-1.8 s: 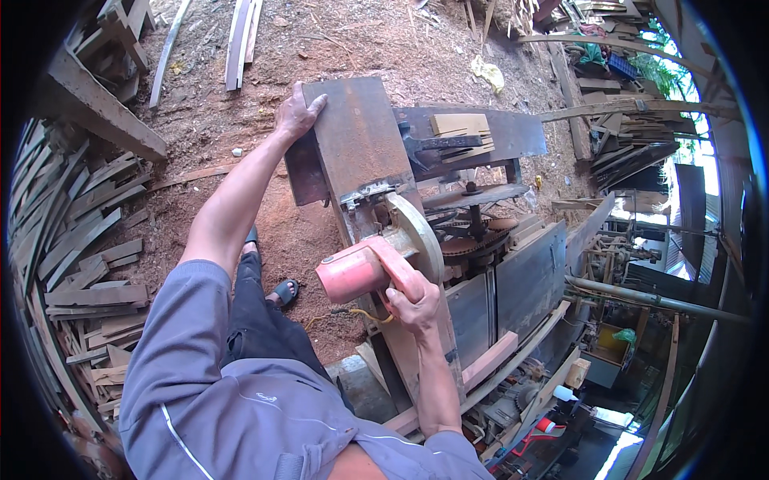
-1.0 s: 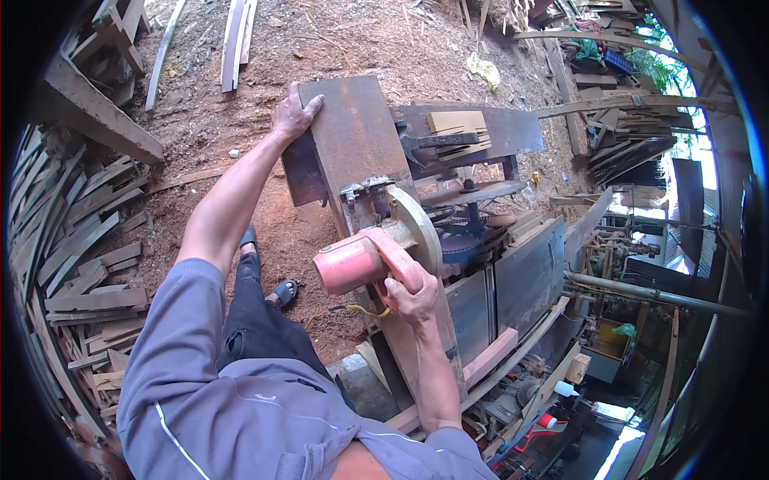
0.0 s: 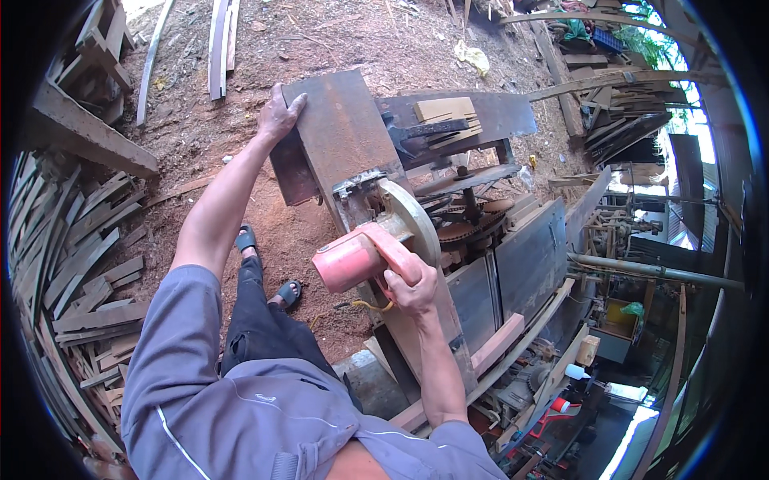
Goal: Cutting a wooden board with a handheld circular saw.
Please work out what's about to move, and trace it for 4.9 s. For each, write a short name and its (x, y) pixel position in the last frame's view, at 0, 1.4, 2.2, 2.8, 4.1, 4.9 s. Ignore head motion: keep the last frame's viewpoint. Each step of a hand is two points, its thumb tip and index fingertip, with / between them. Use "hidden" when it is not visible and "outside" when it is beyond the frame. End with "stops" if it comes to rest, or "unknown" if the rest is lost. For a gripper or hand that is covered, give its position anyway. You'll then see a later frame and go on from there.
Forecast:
red handheld circular saw: (379, 238) (378, 236) (377, 235) (378, 237) (390, 282) (389, 283)
left hand: (305, 96)/(278, 85) (303, 95)/(277, 83) (304, 95)/(278, 84) (303, 95)/(276, 84) (285, 97)/(266, 89) (360, 179)/(360, 170)
right hand: (388, 271)/(393, 260) (383, 273)/(389, 265) (383, 272)/(389, 264) (381, 272)/(387, 263) (391, 325)/(399, 308) (388, 331)/(399, 310)

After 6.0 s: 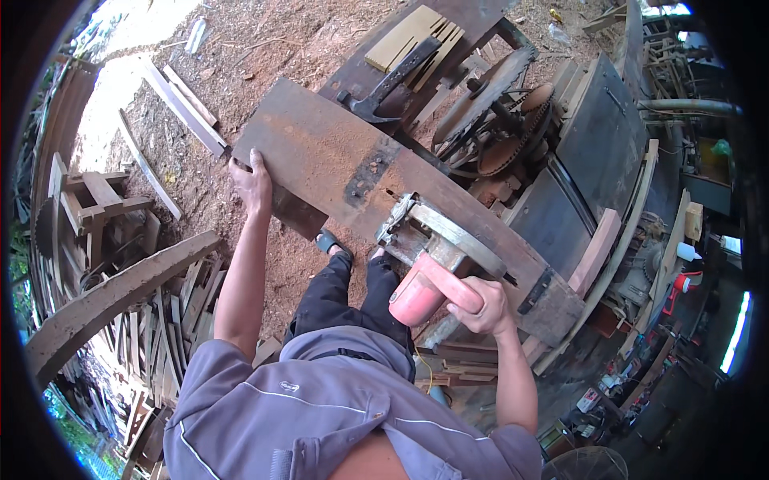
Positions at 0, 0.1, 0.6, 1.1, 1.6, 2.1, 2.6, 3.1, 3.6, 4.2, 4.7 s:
red handheld circular saw: (437, 264) (438, 264) (435, 261) (412, 243) (412, 244) (409, 243) (403, 236) (398, 234) stops
left hand: (255, 148)/(233, 152) (256, 144)/(226, 149) (265, 139)/(229, 143) stops
right hand: (450, 307)/(457, 289) (451, 306)/(458, 288) (455, 300)/(457, 281) (434, 277)/(437, 263) (437, 280)/(440, 265) (437, 276)/(440, 265) (433, 272)/(435, 260) (427, 270)/(431, 260) (423, 269)/(424, 257) stops

